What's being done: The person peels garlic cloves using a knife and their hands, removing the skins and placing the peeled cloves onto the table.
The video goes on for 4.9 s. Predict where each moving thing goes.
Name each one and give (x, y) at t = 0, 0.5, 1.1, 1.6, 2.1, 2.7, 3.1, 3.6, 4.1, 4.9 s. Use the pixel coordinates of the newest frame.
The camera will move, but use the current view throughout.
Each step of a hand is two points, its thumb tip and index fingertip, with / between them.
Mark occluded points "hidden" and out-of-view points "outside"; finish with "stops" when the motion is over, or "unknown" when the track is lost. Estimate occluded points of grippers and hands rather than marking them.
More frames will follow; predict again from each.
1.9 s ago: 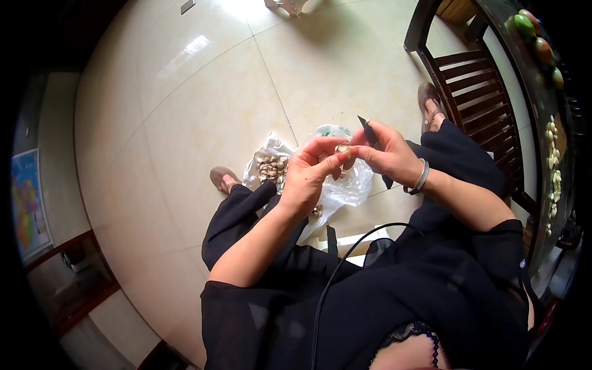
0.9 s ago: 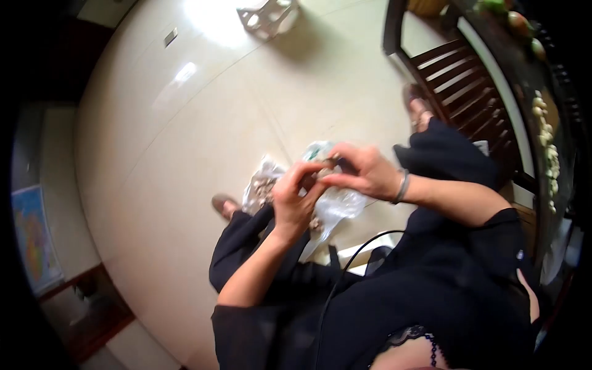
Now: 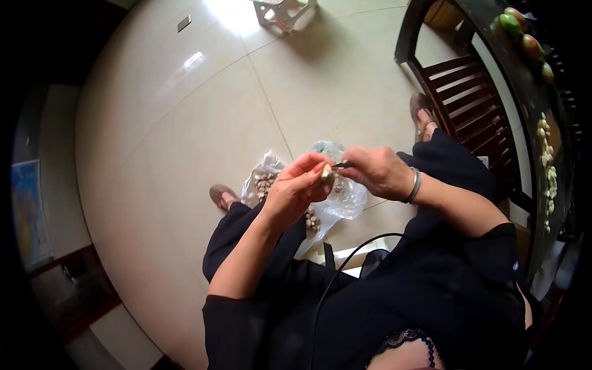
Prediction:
garlic clove: (327, 171) (333, 180) (330, 186) (332, 172) (332, 176) (334, 180) (336, 190) (328, 182) (305, 159) (319, 171)
small black knife: (346, 166) (349, 173) (342, 177) (379, 161) (381, 157) (347, 168) (344, 176) (346, 179) (339, 187) (343, 168)
left hand: (318, 169)/(329, 165) (324, 171)/(334, 170) (326, 176)/(332, 179) (323, 170)/(333, 169) (319, 173)/(336, 176) (317, 172)/(330, 172) (327, 186)/(336, 179) (319, 181)/(327, 176) (294, 156)/(307, 152) (310, 165)/(322, 164)
right hand: (342, 175)/(351, 166) (338, 189)/(352, 169) (337, 192)/(354, 174) (337, 181)/(354, 169) (341, 171)/(356, 166) (342, 177)/(343, 180) (337, 186)/(350, 179) (335, 185)/(355, 174) (332, 194)/(350, 183) (328, 182)/(341, 166)

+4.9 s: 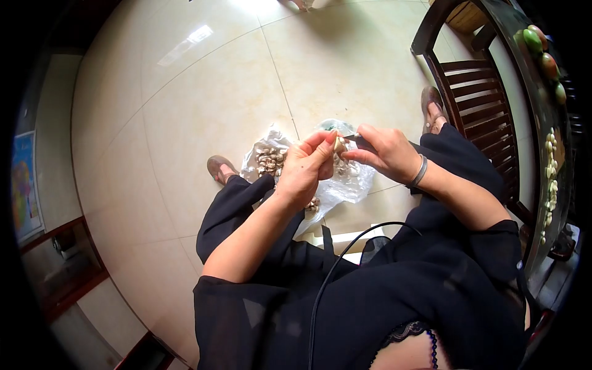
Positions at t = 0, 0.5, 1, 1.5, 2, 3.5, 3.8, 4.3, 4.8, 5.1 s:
garlic clove: (339, 144) (345, 146) (342, 148) (325, 133) (333, 139) (334, 146) (340, 150) (338, 152) (337, 149) (337, 145)
small black knife: (364, 144) (379, 147) (392, 150) (375, 161) (364, 159) (361, 145) (361, 148) (373, 152) (385, 157) (385, 157)
left hand: (330, 137)/(342, 138) (338, 146)/(345, 147) (335, 142)/(340, 143) (317, 130)/(330, 125) (324, 134)/(337, 129) (328, 140)/(340, 141) (336, 144)/(345, 144) (332, 149)/(340, 151) (332, 143)/(341, 147) (332, 139)/(340, 138)
right hand: (349, 157)/(362, 143) (352, 153)/(356, 149) (351, 163)/(361, 154) (345, 176)/(362, 162) (347, 168)/(365, 160) (349, 152)/(358, 146) (349, 155)/(357, 150) (348, 157)/(350, 153) (348, 164)/(364, 160) (347, 167)/(366, 164)

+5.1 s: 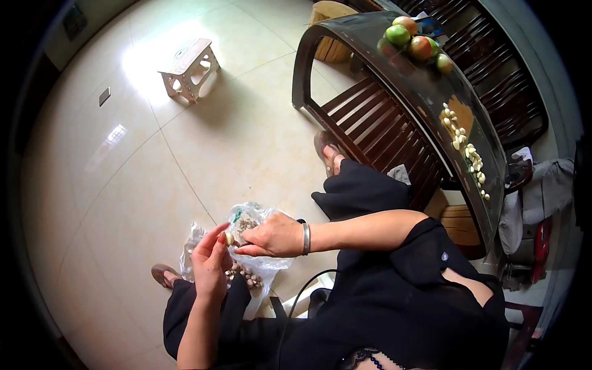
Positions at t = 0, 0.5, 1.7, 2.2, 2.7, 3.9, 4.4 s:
small black knife: (273, 231) (267, 236) (250, 229) (250, 230) (251, 236) (257, 233) (257, 230)
left hand: (221, 236)/(230, 231) (216, 235)/(223, 226) (221, 237)/(229, 228) (225, 240)/(229, 231) (224, 239)/(229, 230) (233, 243)/(236, 239) (224, 237)/(232, 232)
right hand: (242, 254)/(261, 243) (246, 259)/(257, 242) (239, 241)/(247, 230) (241, 241)/(249, 231) (241, 247)/(249, 233) (248, 242)/(245, 235) (247, 241)/(247, 234)

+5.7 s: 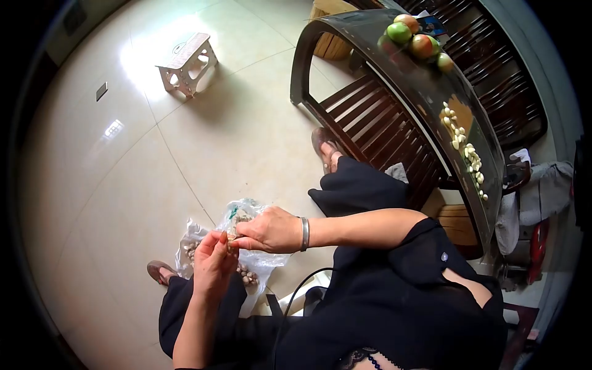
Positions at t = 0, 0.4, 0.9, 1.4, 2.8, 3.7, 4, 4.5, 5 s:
garlic clove: (230, 243) (227, 241) (219, 236) (223, 235) (231, 234) (216, 234) (219, 240) (222, 240) (225, 241)
small black knife: hidden (267, 228) (244, 241) (250, 225) (258, 222) (249, 235) (244, 237) stops
left hand: (222, 238)/(227, 241) (219, 237)/(224, 238) (209, 232)/(223, 228) (211, 234)/(218, 231) (223, 238)/(227, 227) (205, 233)/(218, 233) (210, 234)/(224, 236) unknown
right hand: (238, 245)/(251, 234) (238, 247)/(250, 236) (241, 255)/(252, 239) (235, 244)/(235, 232) (240, 229)/(240, 231) (241, 252)/(243, 241) (236, 250)/(237, 235) (234, 250)/(243, 233) (235, 248)/(246, 232)

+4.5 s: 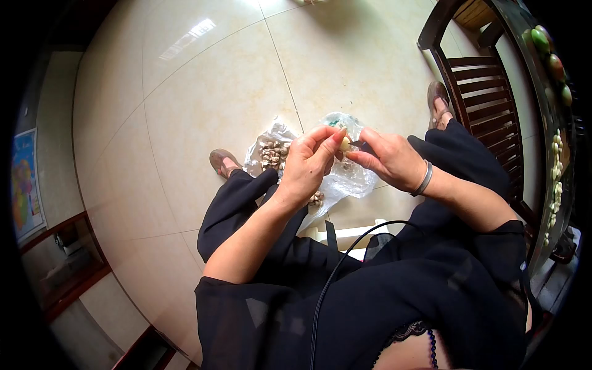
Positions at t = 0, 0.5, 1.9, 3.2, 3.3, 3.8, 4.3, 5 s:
small black knife: (365, 147) (364, 147) (366, 152) (371, 157) (375, 151) (377, 151) (372, 158) (382, 140)
right hand: (352, 158)/(365, 144) (352, 156)/(368, 145) (363, 151)/(365, 138) (360, 159)/(363, 146) (358, 153)/(362, 141) (359, 153)/(360, 137) (362, 151)/(362, 142) (357, 146)/(360, 137)

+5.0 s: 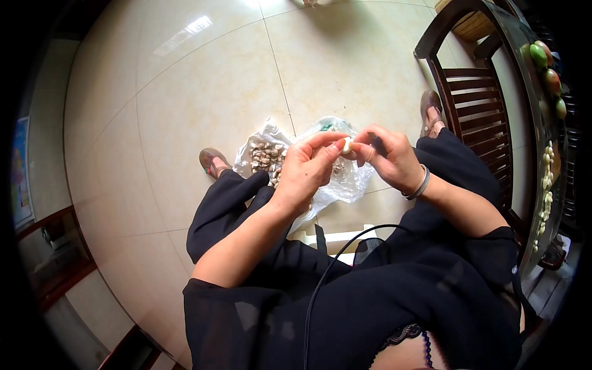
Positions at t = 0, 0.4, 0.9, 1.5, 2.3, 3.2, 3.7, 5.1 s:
garlic clove: (347, 145) (344, 147) (350, 145) (343, 143) (348, 150) (352, 158) (351, 154) (347, 142)
small black knife: (379, 146) (382, 143) (389, 144) (386, 149) (367, 151) (372, 155) (377, 153) (391, 141)
left hand: (339, 143)/(348, 137) (334, 141)/(350, 136) (336, 143)/(354, 140) (345, 145)/(346, 132) (337, 143)/(346, 143) (345, 148)/(352, 149) (342, 143)/(349, 147) (336, 138)/(344, 134)
right hand: (355, 150)/(358, 142) (361, 149)/(361, 146) (363, 151)/(358, 135) (364, 149)/(353, 142) (352, 167)/(364, 150) (357, 169)/(373, 157) (357, 172)/(369, 150) (371, 140)/(371, 135)

